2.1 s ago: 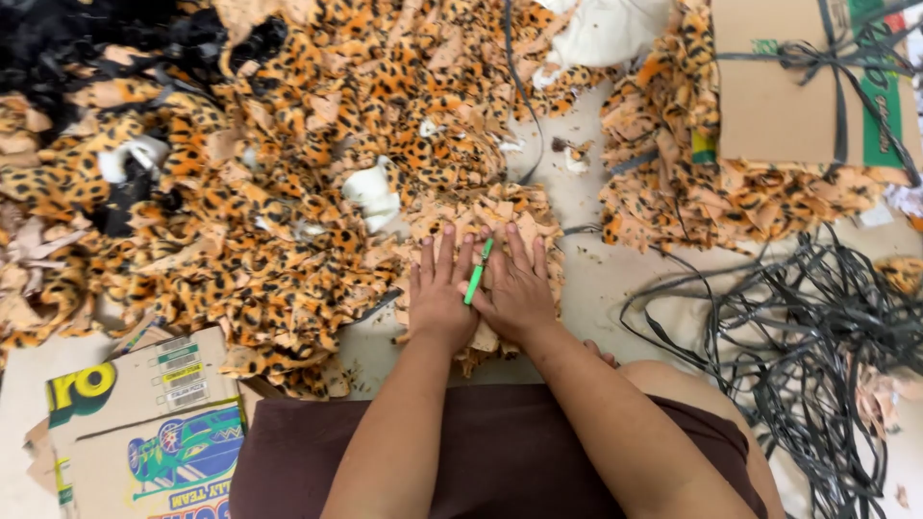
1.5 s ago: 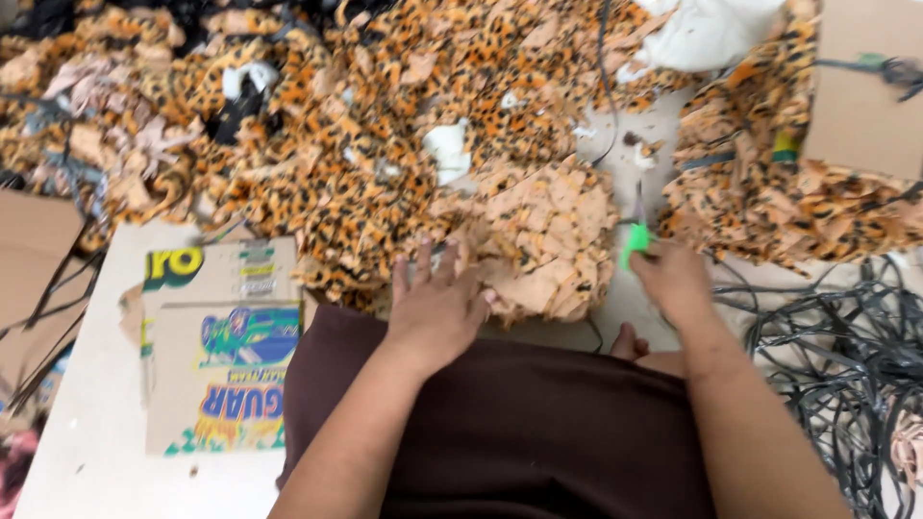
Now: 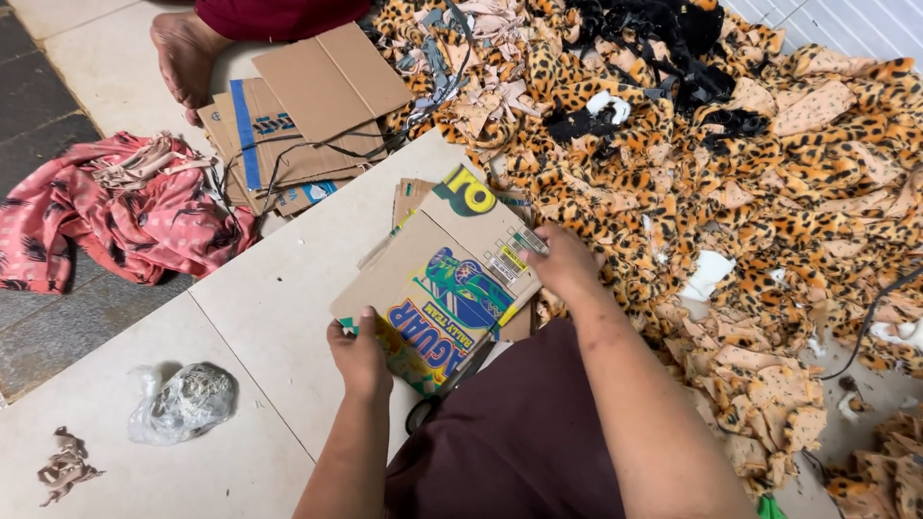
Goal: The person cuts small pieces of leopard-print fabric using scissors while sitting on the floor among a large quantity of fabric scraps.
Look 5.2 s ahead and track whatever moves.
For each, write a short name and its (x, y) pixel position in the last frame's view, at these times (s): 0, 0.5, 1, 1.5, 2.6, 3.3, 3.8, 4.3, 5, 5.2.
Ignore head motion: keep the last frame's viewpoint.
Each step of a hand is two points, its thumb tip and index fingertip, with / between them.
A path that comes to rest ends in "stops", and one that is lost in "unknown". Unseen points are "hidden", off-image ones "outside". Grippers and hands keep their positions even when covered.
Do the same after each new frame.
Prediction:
green-handled scissors: (769, 506) (769, 506) (769, 506) (769, 506) (769, 506) (774, 509) (777, 468) (728, 407) (646, 380) (626, 373)
cardboard square with yellow and green stripe: (483, 219) (556, 186) (783, 340) (777, 416) (757, 409) stops
cardboard square with Jaguar race car print: (430, 306) (383, 288) (374, 278) stops
left hand: (366, 313)/(349, 317) (419, 278)/(367, 255) (687, 347)/(677, 300) (717, 402)/(698, 349) (755, 409)/(761, 380) (759, 471)/(754, 424) (832, 461)/(823, 452) (833, 367)/(768, 323) (742, 238)/(750, 222) (773, 217)/(813, 183)
right hand: (523, 258)/(535, 233) (639, 253)/(651, 240) (819, 445)/(844, 434) (802, 491)/(823, 483) (750, 411)/(769, 385) outside (756, 475)/(789, 457) (718, 419)/(721, 406) (738, 269)/(727, 269) (780, 232)/(826, 203)

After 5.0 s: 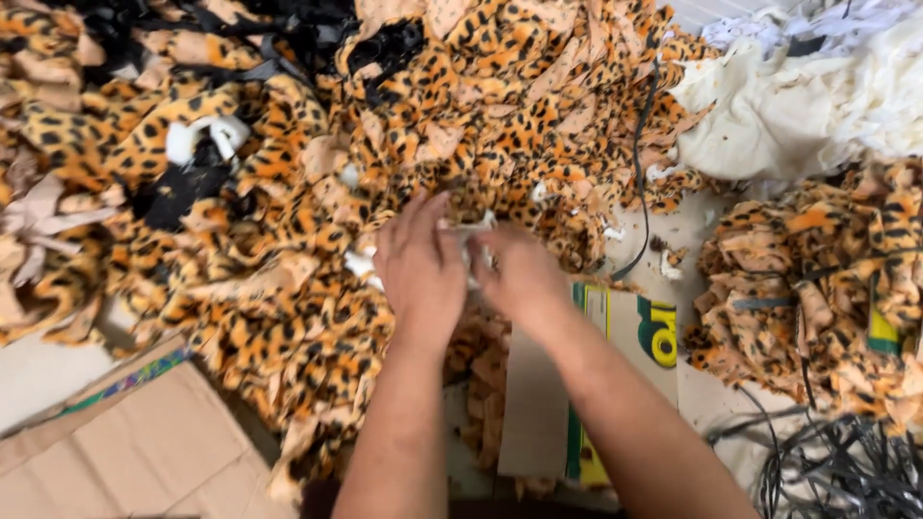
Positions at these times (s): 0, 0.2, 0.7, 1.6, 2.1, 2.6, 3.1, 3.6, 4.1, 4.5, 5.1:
green-handled scissors: (474, 429) (453, 432) (405, 438) (405, 438) (405, 438) (405, 438) (405, 438) (405, 438) (405, 438) (415, 427) outside
bunch of leopard-print fabric scraps: (483, 108) (483, 108) (484, 101) (428, 153) (411, 123) (384, 35) (262, 156) (299, 180) (321, 207) stops
left hand: (443, 230)/(445, 196) (477, 154)/(487, 92) (482, 132)/(474, 91) (396, 265)/(364, 202) (384, 240)/(387, 179) (213, 204)/(178, 149) (371, 268)/(308, 235) (392, 299)/(326, 272) (406, 364)/(351, 305) (347, 448)/(334, 399) (400, 332)/(383, 304)
right hand: (475, 251)/(469, 253) (498, 161)/(519, 100) (525, 133)/(527, 87) (503, 108)/(522, 69) (481, 78)/(479, 50) outside (344, 381)/(334, 315) (393, 393)/(354, 361) (436, 476)/(438, 456) (434, 445)/(432, 430) outside

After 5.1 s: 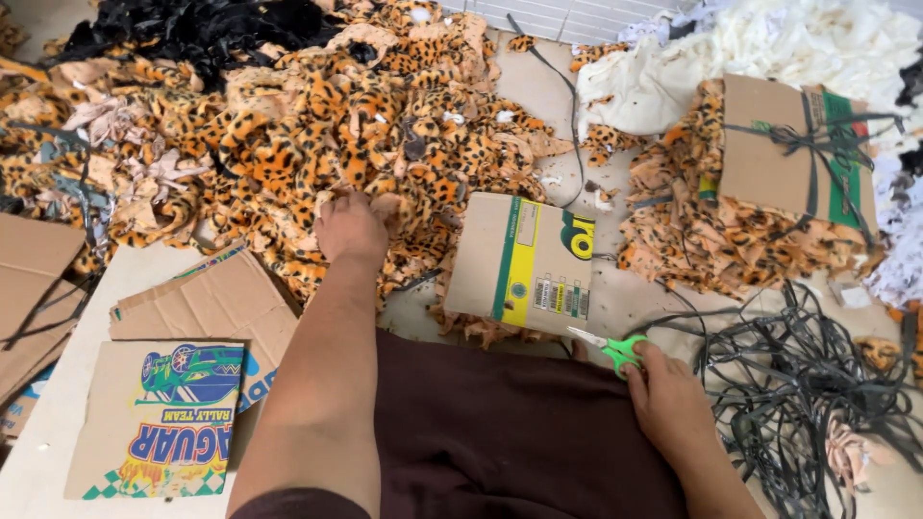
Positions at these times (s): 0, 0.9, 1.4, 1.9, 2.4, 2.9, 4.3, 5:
green-handled scissors: (613, 347) (617, 291) (396, 242) (419, 263) (387, 303) (375, 292) (604, 215) (578, 229)
long tapered leopard fabric strip: hidden (415, 261) (377, 250) (349, 255) (338, 250) (313, 249) (543, 216) (547, 216)
left hand: (372, 214)/(364, 202) (398, 276)/(394, 271) (368, 265)/(365, 249) (348, 265)/(369, 281) (338, 259)/(360, 261) (321, 260)/(346, 271) (497, 215)/(487, 222) (536, 249)/(533, 228)
right hand: (625, 370)/(634, 351) (612, 309)/(621, 284) (389, 273)/(387, 262) (403, 291)/(398, 293) (392, 306)/(382, 340) (367, 307)/(367, 317) (591, 234)/(608, 217) (581, 247)/(598, 229)

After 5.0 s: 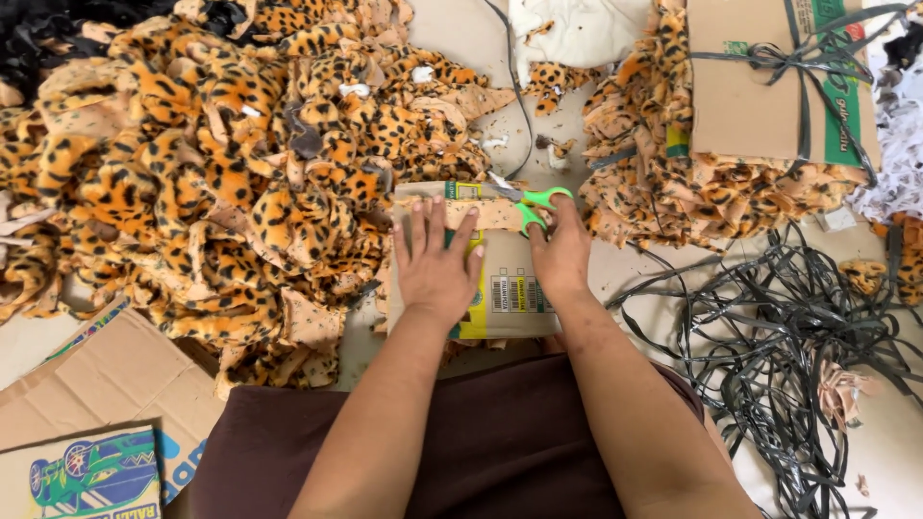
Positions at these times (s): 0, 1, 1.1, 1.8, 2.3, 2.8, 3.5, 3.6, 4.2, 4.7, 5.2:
green-handled scissors: (528, 203) (398, 311) (385, 323) (295, 330) (277, 298) (353, 257) (548, 209) (534, 220) (562, 242) (567, 223) (384, 296)
long tapered leopard fabric strip: (479, 215) (452, 226) stops
short irregular leopard fabric piece: hidden (302, 295) (286, 263) (184, 277) (182, 277) (240, 280) (487, 228) (491, 251) (505, 268) (498, 276) (498, 276)
left hand: (478, 245)/(472, 216) (307, 290)/(296, 295) (274, 268)/(274, 274) (218, 272)/(221, 279) (220, 271)/(225, 271) (279, 285)/(275, 282) (420, 311)/(406, 275) (424, 314)/(411, 278) (483, 270)/(483, 238) (476, 280)/(470, 241) (261, 277)/(221, 282)
right hand: (534, 225)/(552, 200) (399, 339)/(403, 317) (371, 359)/(376, 340) (301, 331)/(297, 383) (274, 305)/(283, 342) (313, 280)/(320, 260) (519, 223)/(542, 205) (529, 249)/(546, 226) (552, 259)/(558, 245) (559, 248)/(575, 230) (368, 316)/(372, 296)

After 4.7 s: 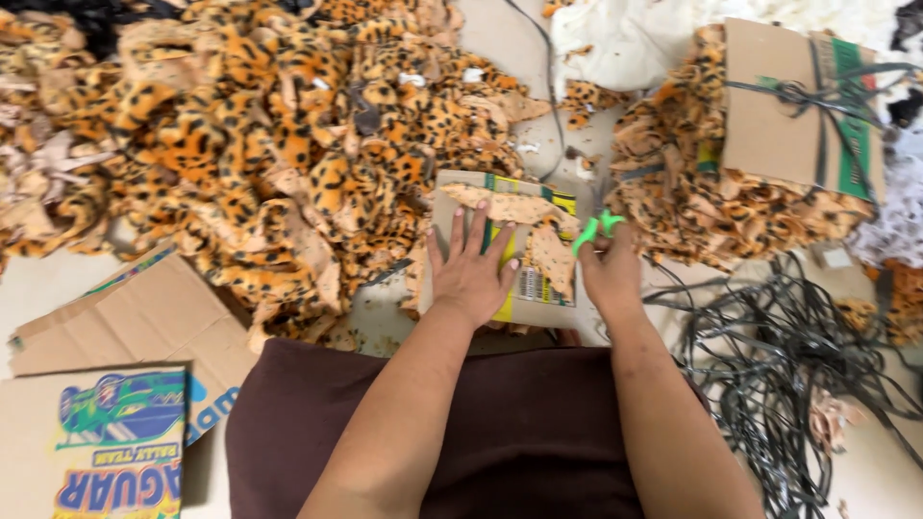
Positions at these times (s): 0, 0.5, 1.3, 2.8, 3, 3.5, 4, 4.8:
green-handled scissors: (597, 225) (432, 264) (422, 211) (559, 249) (553, 266) (568, 261) (507, 246) (580, 217)
rectangular leopard fabric strip: hidden (282, 227) (369, 261) (502, 280) (504, 293) (512, 290) stops
left hand: (514, 263)/(510, 229) (309, 238)/(271, 238) (381, 250)/(379, 245) (459, 274)/(460, 266) (458, 280)/(461, 268) (452, 271)/(446, 247) (488, 254)/(493, 217) (510, 236)/(521, 215)
right hand: (588, 247)/(603, 233) (417, 280)/(420, 264) (398, 228)/(389, 222) (550, 281)/(565, 256) (556, 300)/(569, 271) (570, 289)/(587, 264) (495, 259)/(521, 226) (577, 248)/(591, 225)

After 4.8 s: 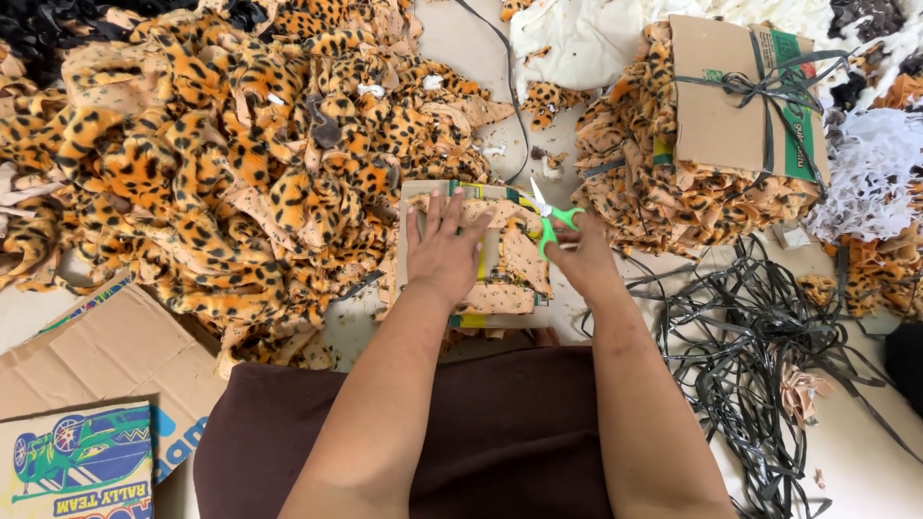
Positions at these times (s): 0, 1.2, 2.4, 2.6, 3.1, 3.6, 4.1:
green-handled scissors: (548, 216) (488, 234) (381, 254) (369, 201) (297, 203) (306, 247) (318, 246)
orange spotted fabric scrap: hidden hidden (260, 174) (233, 172) (244, 211) (236, 200) (281, 239)
left hand: (480, 240)/(490, 218) (459, 246)/(464, 206) (252, 186)/(257, 201) (209, 176)/(224, 193) (235, 208)/(247, 184) (246, 215)/(268, 192) (269, 244)/(303, 216)
right hand: (548, 247)/(560, 224) (469, 240)/(487, 217) (363, 269)/(371, 251) (339, 223)/(341, 227) (283, 226)/(287, 249) (300, 267)/(314, 297) (320, 270)/(337, 288)

